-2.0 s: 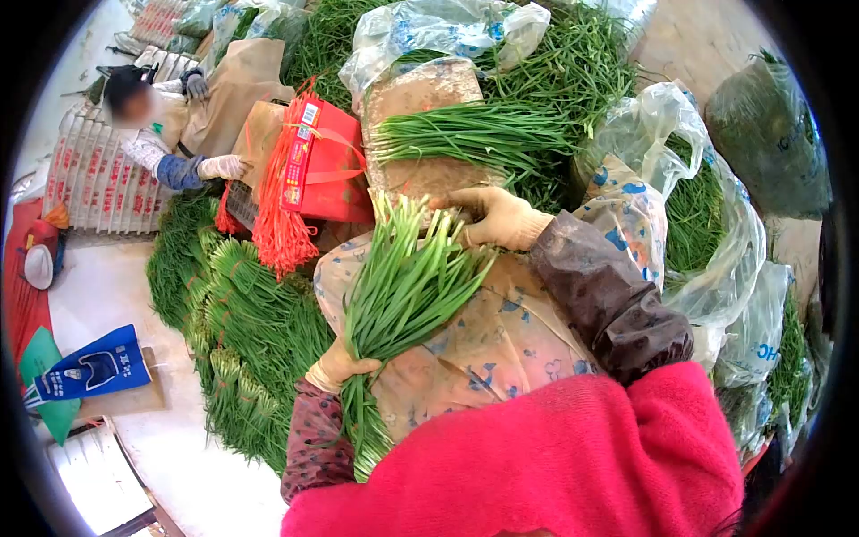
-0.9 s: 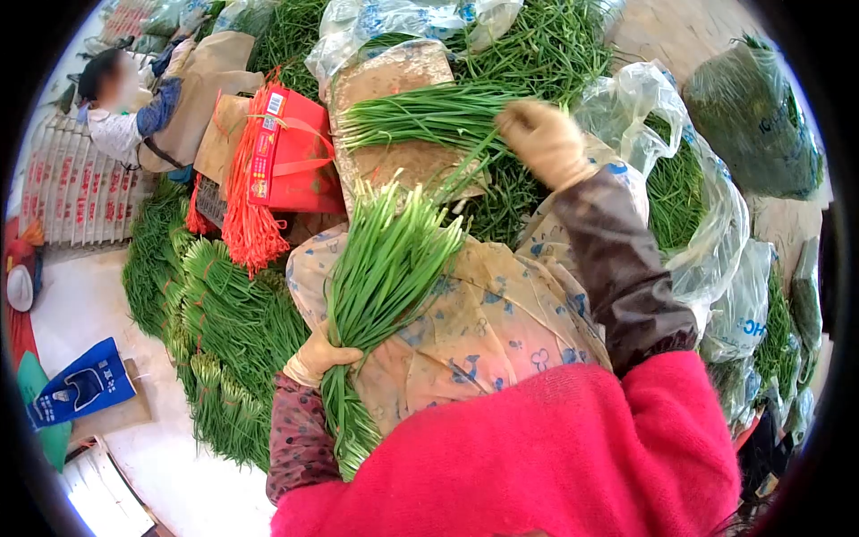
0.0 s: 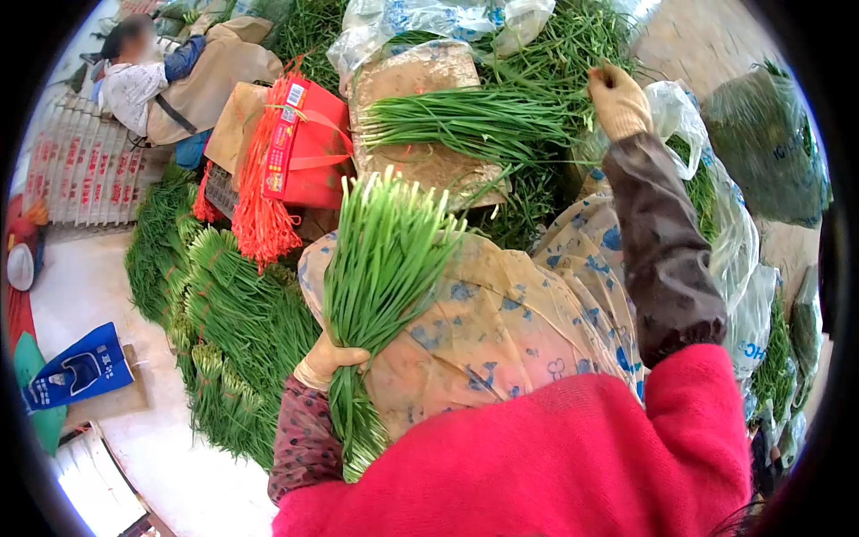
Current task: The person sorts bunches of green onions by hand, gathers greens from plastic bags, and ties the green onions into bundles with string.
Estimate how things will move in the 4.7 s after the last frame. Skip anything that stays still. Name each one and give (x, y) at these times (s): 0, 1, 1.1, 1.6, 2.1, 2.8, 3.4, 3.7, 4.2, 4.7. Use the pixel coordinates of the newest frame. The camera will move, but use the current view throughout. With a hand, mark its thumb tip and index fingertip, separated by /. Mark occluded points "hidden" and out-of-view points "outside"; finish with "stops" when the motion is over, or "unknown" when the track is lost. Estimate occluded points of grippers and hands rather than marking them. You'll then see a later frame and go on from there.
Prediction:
bunch of green onions: (373, 279) (452, 309) (457, 311) (480, 307) (469, 323) (466, 302) (469, 303) (446, 304) (466, 283) (481, 297)
left hand: (368, 355)/(374, 322) (383, 400)/(395, 323) (373, 364)/(377, 271) (470, 351)/(464, 297) (471, 345)/(452, 293) (463, 337)/(456, 302) (462, 339)/(453, 314) (453, 347)/(435, 312) (437, 330)/(428, 270) (462, 327)/(460, 289)
right hand: (586, 82)/(595, 72) (521, 164)/(447, 180) (515, 160)/(446, 177) (559, 144)/(550, 136) (471, 290)/(453, 278) (513, 327)/(500, 300) (659, 196)/(635, 234) (564, 264)/(565, 195) (505, 235)/(477, 178) (489, 247)/(472, 227)

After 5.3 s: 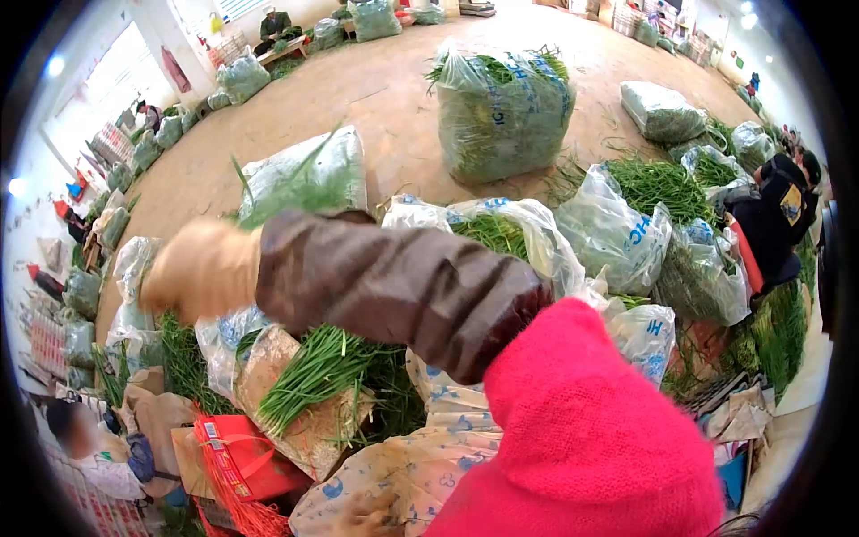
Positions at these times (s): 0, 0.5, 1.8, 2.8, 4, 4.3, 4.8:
bunch of green onions: (268, 222) (343, 503) (242, 508) (260, 507) (262, 488) (249, 469) (225, 474)
left hand: (378, 507)/(363, 488) (312, 497)/(305, 477) (202, 504)/(174, 490) (218, 512)/(197, 504) (213, 475)/(195, 468) (181, 458)/(174, 456) (159, 486)/(150, 476)
right hand: (185, 313)/(175, 314) (270, 521)/(249, 519) (264, 489)/(222, 443) (318, 493)/(302, 481) (295, 473)/(280, 465) (273, 459)/(260, 465) (295, 468)/(282, 456)

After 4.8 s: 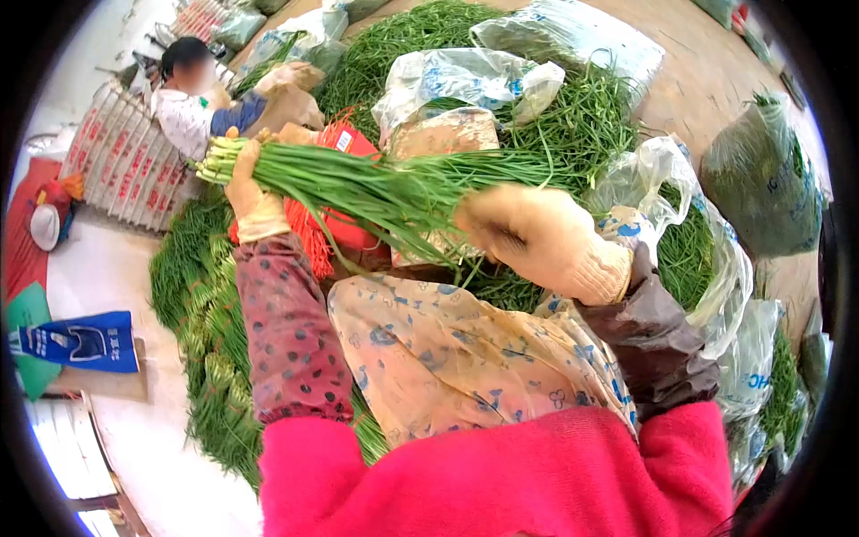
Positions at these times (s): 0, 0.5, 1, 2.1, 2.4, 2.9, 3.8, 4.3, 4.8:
bunch of green onions: (342, 184) (370, 184) (387, 205) (386, 296) (384, 276) (418, 221) (501, 165) (481, 179) (486, 180)
left hand: (250, 144)/(247, 130) (272, 142)/(282, 125) (225, 209)/(219, 189) (268, 295)/(242, 252) (348, 271)/(316, 199) (414, 203)/(384, 161) (448, 229)/(446, 216) (466, 257)/(474, 249) (432, 177)/(414, 177)
right hand: (486, 244)/(479, 220) (459, 238)/(466, 229) (534, 233)/(531, 239) (547, 234)/(551, 200) (408, 328)/(397, 201) (440, 248)/(439, 196) (509, 152)/(494, 131) (454, 186)/(446, 151) (456, 182)/(446, 151)

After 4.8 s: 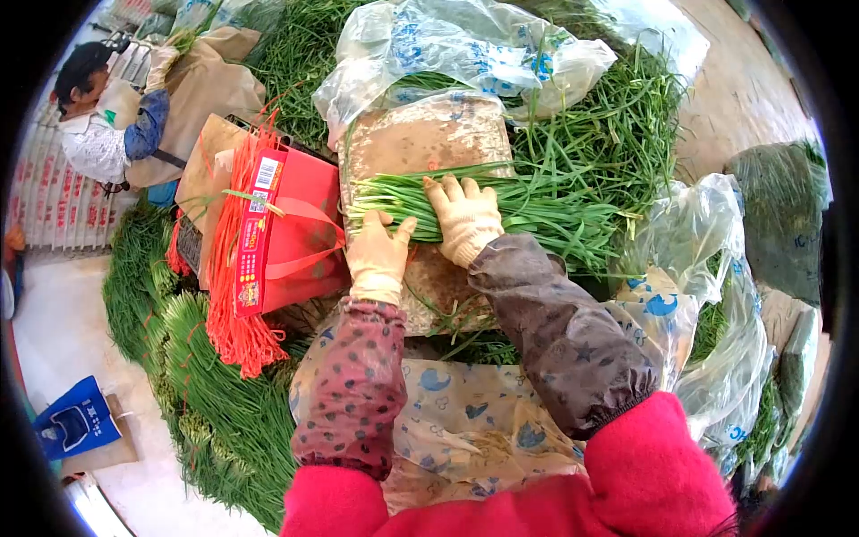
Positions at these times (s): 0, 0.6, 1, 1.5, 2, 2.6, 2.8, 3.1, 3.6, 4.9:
bunch of green onions: (490, 215) (517, 209) stops
clear plastic bag of greens with blue print: (698, 289) (698, 289) (698, 289) (680, 318) (694, 320) (704, 313) (685, 291) (725, 297) (744, 296) (730, 321)
left hand: (411, 223)/(383, 220) (290, 182)/(281, 181) (434, 249)/(435, 171) (415, 249)/(434, 174) (482, 243)/(531, 161) (642, 299)/(662, 285) (627, 254)/(622, 252) (704, 234)/(700, 234) (709, 311)/(711, 314) (659, 333)/(659, 326)
right hand: (447, 225)/(433, 179) (450, 224)/(437, 179) (482, 235)/(462, 190) (716, 240)/(723, 208) (670, 368)/(678, 357) (729, 289)/(746, 262) (728, 288)/(731, 269) (692, 285)/(695, 270) (683, 246)/(679, 230) (664, 279)/(660, 246)

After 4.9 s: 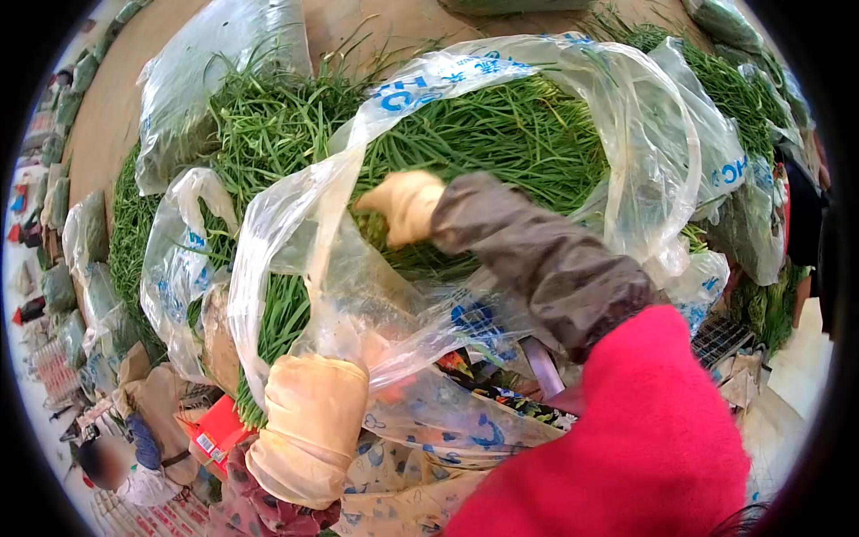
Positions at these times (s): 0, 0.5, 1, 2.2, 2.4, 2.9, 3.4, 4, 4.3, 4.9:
bunch of green onions: hidden (398, 196) (419, 209) (625, 35) (566, 45) outside (230, 527) (238, 478) (225, 468) outside
clear plastic bag of greens with blue print: (476, 195) (495, 207) stops
left hand: (333, 391)/(331, 382) (425, 232)/(406, 212) (446, 227)/(440, 189) (546, 363)/(543, 289) (593, 470)/(600, 298) (246, 528)/(237, 487) (308, 531)/(253, 509) (259, 481)/(246, 459) (283, 486)/(253, 471) outside/(347, 498)
right hand: (398, 234)/(370, 209) (408, 205)/(380, 172) (439, 223)/(423, 187) unknown

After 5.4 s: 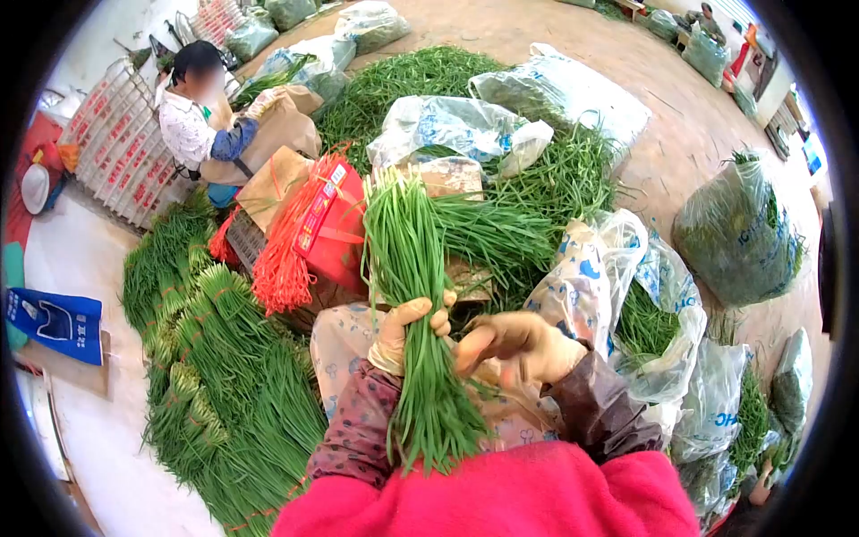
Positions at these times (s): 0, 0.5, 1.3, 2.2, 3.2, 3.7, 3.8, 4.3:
bunch of green onions: (419, 309) (435, 351) (415, 371) (398, 373) (398, 365) (415, 375) (407, 370) (399, 360)
left hand: (425, 302)/(447, 296) (423, 398)/(444, 381) (410, 409)/(426, 395) (397, 415)/(392, 376) (374, 405)/(388, 366) (386, 423)/(399, 375) (383, 422)/(385, 374) (395, 416)/(406, 392)
right hand: (487, 379)/(451, 344) (529, 270)/(480, 257) (466, 328)/(459, 290) (506, 300)/(516, 276) (486, 288)/(493, 275) (458, 299)/(460, 294) (494, 306)/(495, 298) (456, 273)/(454, 266)

